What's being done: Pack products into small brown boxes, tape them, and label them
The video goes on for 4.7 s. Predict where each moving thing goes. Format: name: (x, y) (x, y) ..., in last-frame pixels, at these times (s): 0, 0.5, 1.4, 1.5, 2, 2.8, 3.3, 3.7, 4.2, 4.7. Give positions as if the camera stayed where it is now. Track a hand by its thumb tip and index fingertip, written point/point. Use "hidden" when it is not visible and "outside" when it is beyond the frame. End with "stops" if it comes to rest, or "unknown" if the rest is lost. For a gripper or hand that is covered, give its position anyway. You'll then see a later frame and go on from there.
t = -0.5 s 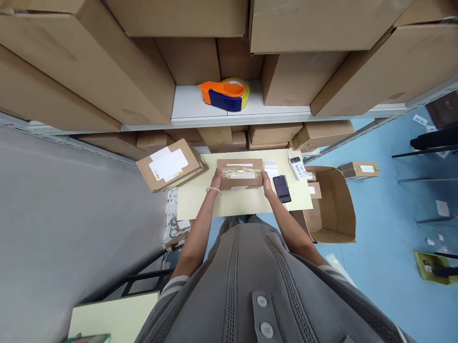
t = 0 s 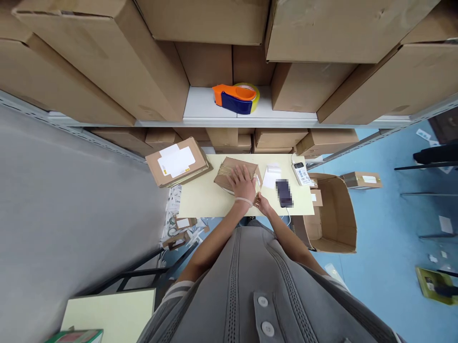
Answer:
small taped brown box: (236, 177) (248, 185) (249, 188) (244, 180) (240, 174) stops
strip of white labels: (273, 174) (273, 174) (273, 174) (273, 174) (273, 174) (273, 174) (274, 171) (271, 188) (274, 190) (275, 186)
left hand: (257, 178)/(246, 165) (265, 195)/(257, 180) (230, 183)/(241, 183) (228, 179)/(238, 178) (235, 182)/(229, 173) (247, 185)/(244, 177) (275, 193)/(274, 190) (267, 188)/(271, 196) (275, 196)/(271, 195) (279, 200)/(283, 198)
right hand: (260, 192)/(253, 192) (263, 193)/(260, 195) (235, 164)/(241, 164) (240, 165)/(243, 165) (252, 190)/(254, 188) (280, 178)/(280, 177) (277, 172)/(274, 176) (274, 207)/(273, 210) (280, 202)/(276, 203) (281, 200)/(279, 202)

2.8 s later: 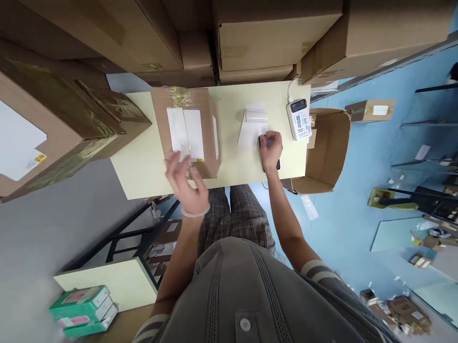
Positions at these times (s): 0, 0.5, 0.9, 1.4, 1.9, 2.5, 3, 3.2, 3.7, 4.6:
strip of white labels: (253, 126) (255, 123) (247, 158) (252, 159) (253, 160) (257, 166) (258, 168) (253, 165) (255, 173) (250, 172)
white shipping label: hidden hidden hidden hidden hidden hidden hidden (248, 185) (228, 169) (104, 192)
left hand: (197, 171)/(189, 155) (251, 173)/(251, 163) (241, 158)/(249, 165) (253, 171)/(249, 165) (258, 183)/(264, 177) (257, 180)/(260, 183) (254, 180)/(256, 183) (241, 171)/(244, 173) (198, 150)/(203, 153) (61, 211)/(89, 196)
right hand: (264, 136)/(265, 133) (259, 126)/(255, 133) (249, 192)/(248, 191) (260, 181)/(255, 178) (260, 184)/(257, 183) (259, 187)/(254, 186) (258, 188)/(253, 187) (261, 186)/(256, 185) (268, 184)/(263, 183) (268, 162)/(267, 152)

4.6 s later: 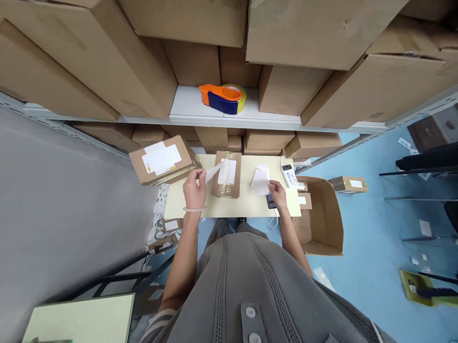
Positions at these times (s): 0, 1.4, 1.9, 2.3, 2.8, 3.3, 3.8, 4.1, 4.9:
strip of white labels: (260, 184) (235, 188) (235, 188) (235, 188) (235, 188) (235, 188) (235, 188) (235, 188) (252, 179)
white shipping label: (213, 171) (228, 204) (225, 179) (225, 172) stops
left hand: (203, 173)/(206, 174) (221, 216)/(218, 207) (218, 189)/(213, 188) (220, 182)/(217, 180) (219, 183)/(218, 180) (221, 184)/(214, 183) (229, 183)/(215, 178) (231, 184)/(216, 179) (233, 194)/(228, 188)
right hand: (270, 185)/(269, 183) (235, 194)/(237, 193) (233, 167)/(235, 157) (232, 161)/(229, 155) (232, 163)/(229, 157) (240, 161)/(240, 157) (228, 158)/(230, 155) (224, 159)/(229, 157) (258, 189)/(260, 195)

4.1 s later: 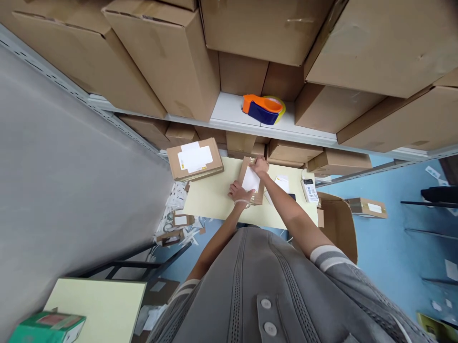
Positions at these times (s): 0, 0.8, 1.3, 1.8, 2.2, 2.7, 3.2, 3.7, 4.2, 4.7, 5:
strip of white labels: (270, 195) (279, 189) (291, 187) (299, 206) (304, 207) (273, 213) (236, 228) (232, 240) (257, 224) (280, 218) (290, 230)
white backing paper scrap: hidden hidden hidden hidden hidden hidden (232, 203) (139, 214) hidden hidden hidden
left hand: (254, 190)/(239, 183) (258, 201)/(253, 194) (268, 206)/(268, 204) (279, 217)/(276, 214) (278, 207)/(272, 207) (256, 193)/(253, 199) (230, 190)/(232, 197) (127, 213)/(131, 215) (255, 201)/(248, 188) (235, 191)/(229, 181) (254, 198)/(256, 187)
right hand: (249, 165)/(254, 163) (278, 199)/(280, 205) (283, 198)/(286, 206) (293, 211)/(292, 213) (295, 198)/(294, 194) (265, 191)/(266, 194) (252, 187)/(251, 190) (264, 182)/(263, 183) (255, 193)/(255, 190) (276, 199)/(274, 202) (272, 197)/(270, 200)

